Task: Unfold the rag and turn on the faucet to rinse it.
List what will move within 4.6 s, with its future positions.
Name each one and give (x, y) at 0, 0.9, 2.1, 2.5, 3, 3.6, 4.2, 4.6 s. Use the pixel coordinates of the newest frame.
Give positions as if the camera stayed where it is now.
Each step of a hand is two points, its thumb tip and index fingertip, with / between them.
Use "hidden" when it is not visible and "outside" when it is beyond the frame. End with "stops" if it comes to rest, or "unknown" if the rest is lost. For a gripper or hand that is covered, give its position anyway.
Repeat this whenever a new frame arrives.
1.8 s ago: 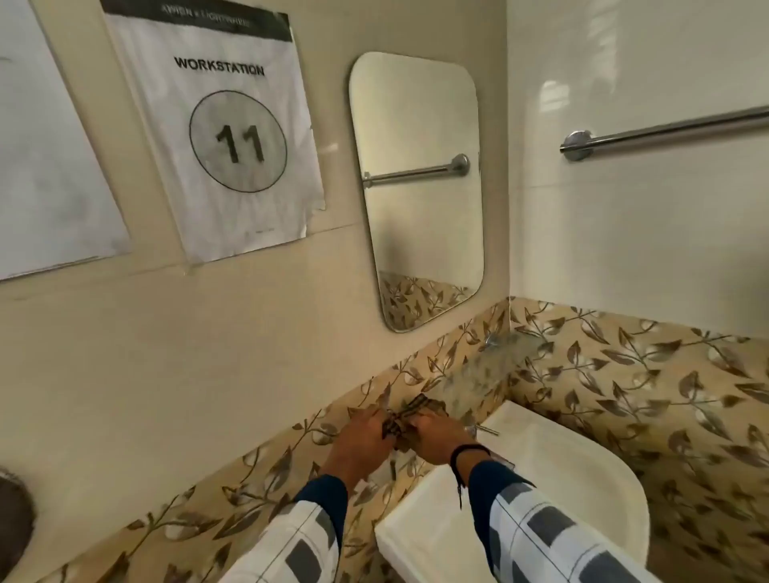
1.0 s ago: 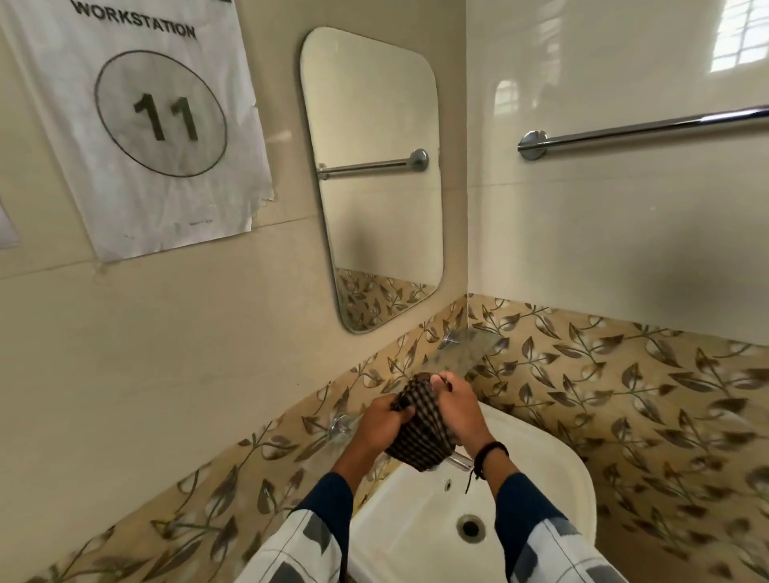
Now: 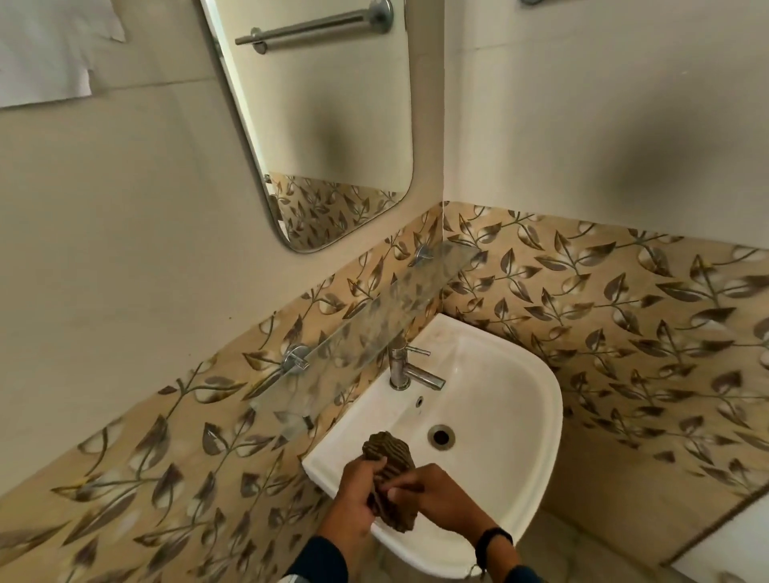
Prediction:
dark checkered rag: (390, 478) (376, 422) (379, 411) (380, 408) (380, 409) (386, 397) (382, 401) (385, 404)
left hand: (388, 465)/(395, 464) (410, 444)/(381, 416) (398, 418)/(388, 386) (401, 414)/(388, 383) (400, 417)/(387, 385) (400, 392)/(384, 373) (405, 398)/(385, 378) (407, 405)/(386, 384)
right hand: (391, 494)/(383, 498) (439, 505)/(431, 501) (431, 461)/(432, 459) (423, 372)/(427, 373) (426, 381)/(429, 380) (428, 372)/(427, 371) stops

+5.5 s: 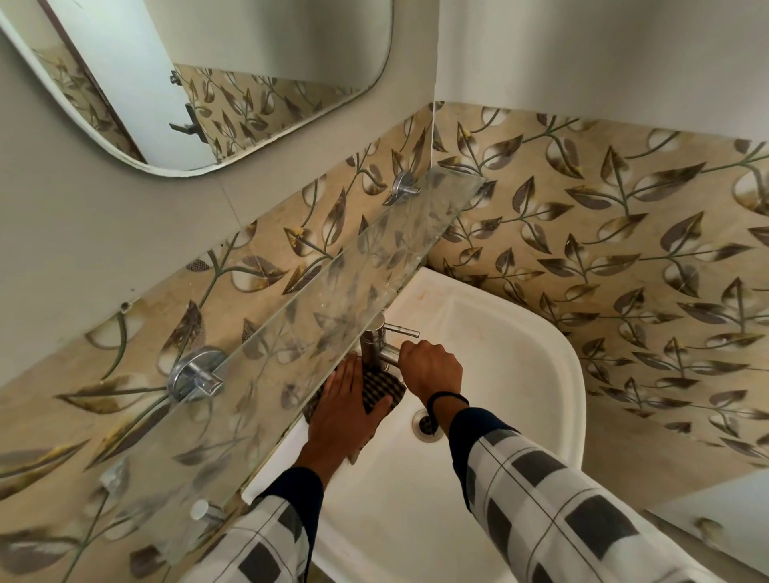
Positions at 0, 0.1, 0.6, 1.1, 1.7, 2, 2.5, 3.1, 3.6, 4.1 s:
dark checkered rag: (358, 396) (359, 396) (358, 414) (375, 395) (351, 423) (335, 442) (339, 432) (315, 472) (326, 455) (359, 405)
left hand: (389, 397)/(355, 355) (387, 398)/(354, 356) (383, 429)/(383, 389) (401, 419)/(400, 388) (375, 419)/(365, 378) (360, 442)/(342, 398) (366, 431)/(342, 387) (334, 467)/(308, 422) (344, 446)/(319, 402) (370, 392)/(352, 360)

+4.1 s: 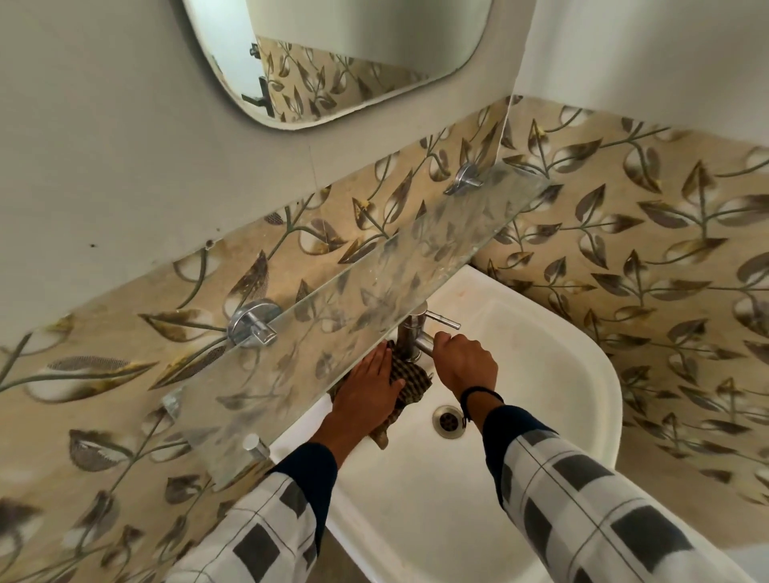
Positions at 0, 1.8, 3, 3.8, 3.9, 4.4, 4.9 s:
dark checkered rag: (387, 387) (395, 366) (404, 373) (360, 411) (360, 411) (343, 415) (306, 455)
left hand: (400, 377)/(386, 342) (388, 326)/(378, 324) (424, 432)/(432, 389) (372, 422)/(364, 398) (373, 421)/(364, 395) (363, 420)/(348, 383) (334, 467)/(312, 425)

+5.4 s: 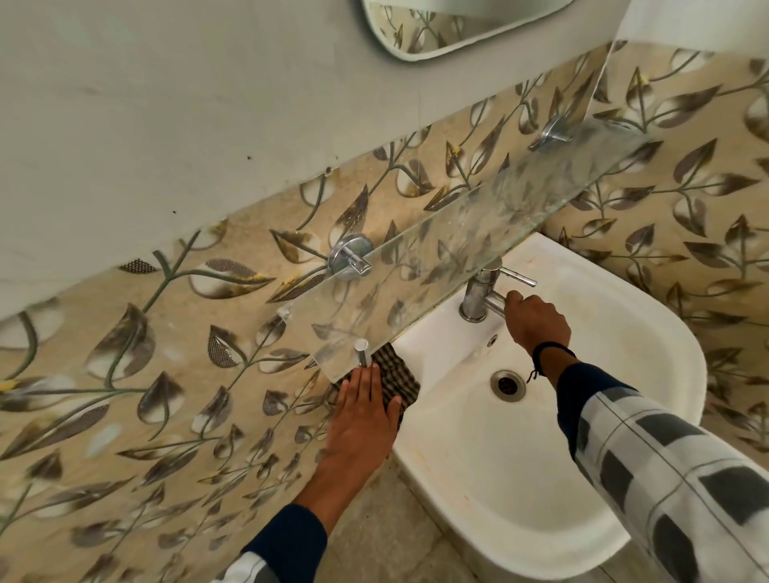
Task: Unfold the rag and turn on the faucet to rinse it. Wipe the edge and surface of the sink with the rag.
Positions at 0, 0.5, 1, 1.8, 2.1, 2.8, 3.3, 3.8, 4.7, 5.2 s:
dark checkered rag: (379, 382) (378, 397) (398, 412) (411, 440) (411, 440) (412, 428) (418, 437) (434, 460) (437, 462) (438, 467)
left hand: (397, 395)/(369, 360) (394, 408)/(369, 375) (413, 417)/(383, 388) (407, 391)/(408, 381) (385, 372)/(403, 350) (410, 353)/(419, 353) (415, 357)/(412, 357) (415, 374)/(417, 359) (408, 372)/(412, 363) (407, 368)/(410, 362)
right hand: (521, 301)/(518, 312) (523, 311)/(521, 305) (521, 309)/(520, 306) (520, 295)/(519, 312) (461, 391)/(457, 379) (412, 417)/(434, 400) (408, 424)/(428, 415) (428, 462)/(430, 437) (430, 449)/(440, 449) (432, 464)/(438, 451)

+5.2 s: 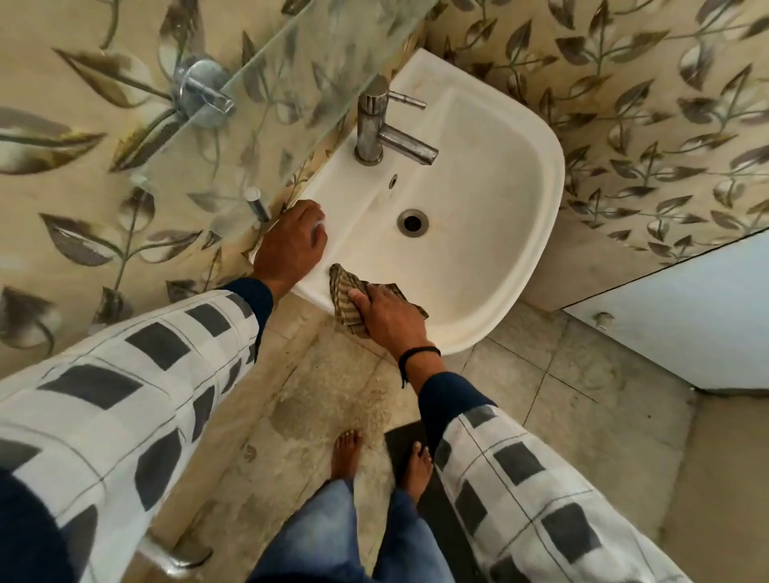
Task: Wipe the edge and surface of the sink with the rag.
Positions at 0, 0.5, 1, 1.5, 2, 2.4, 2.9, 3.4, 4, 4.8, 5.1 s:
dark checkered rag: (365, 303) (370, 305) (393, 315) (397, 314) (407, 316) (442, 319) (444, 327) (459, 329) (501, 289) stops
right hand: (359, 302)/(363, 291) (359, 303)/(368, 300) (382, 304)/(387, 300) (378, 311)/(387, 303) (393, 312)/(398, 302) (425, 322)/(424, 306) (425, 327)/(459, 311) (440, 330)/(480, 322) (503, 295)/(509, 302) (501, 295)/(501, 303) (498, 301)/(502, 307)

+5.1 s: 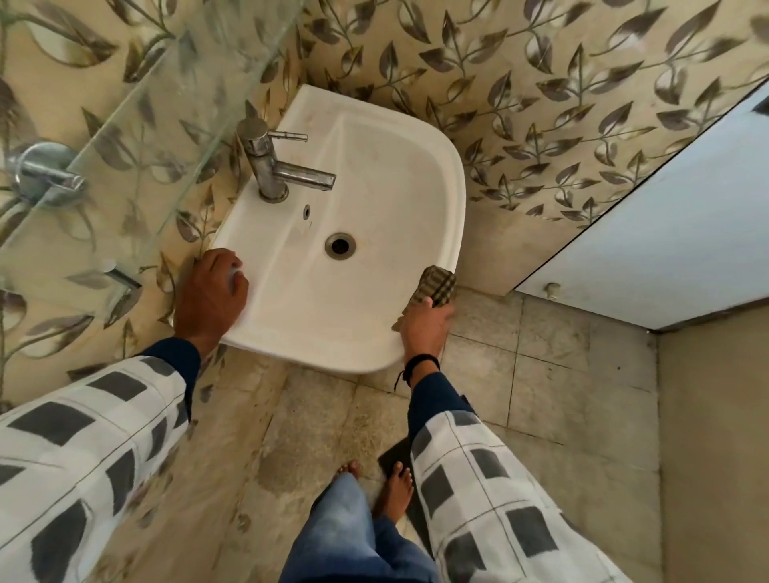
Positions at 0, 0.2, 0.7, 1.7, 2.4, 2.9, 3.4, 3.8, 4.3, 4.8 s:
dark checkered rag: (429, 293) (434, 281) (435, 282) (442, 266) (437, 279) (440, 271) stops
left hand: (236, 275)/(235, 267) (235, 276)/(234, 267) (236, 278)/(236, 271) (236, 276)/(235, 269) (235, 276)/(236, 269) (237, 276)/(236, 268) (237, 276)/(236, 268) (237, 278)/(236, 269) (244, 270)/(240, 268) (365, 176)/(364, 161)
right hand: (430, 301)/(437, 306) (436, 287)/(443, 294) (434, 286)/(438, 293) (444, 274)/(448, 286) (437, 287)/(441, 299) (442, 277)/(446, 289) (442, 277)/(448, 288) (441, 273)/(451, 281) (441, 271)/(454, 278) (440, 273)/(455, 276)

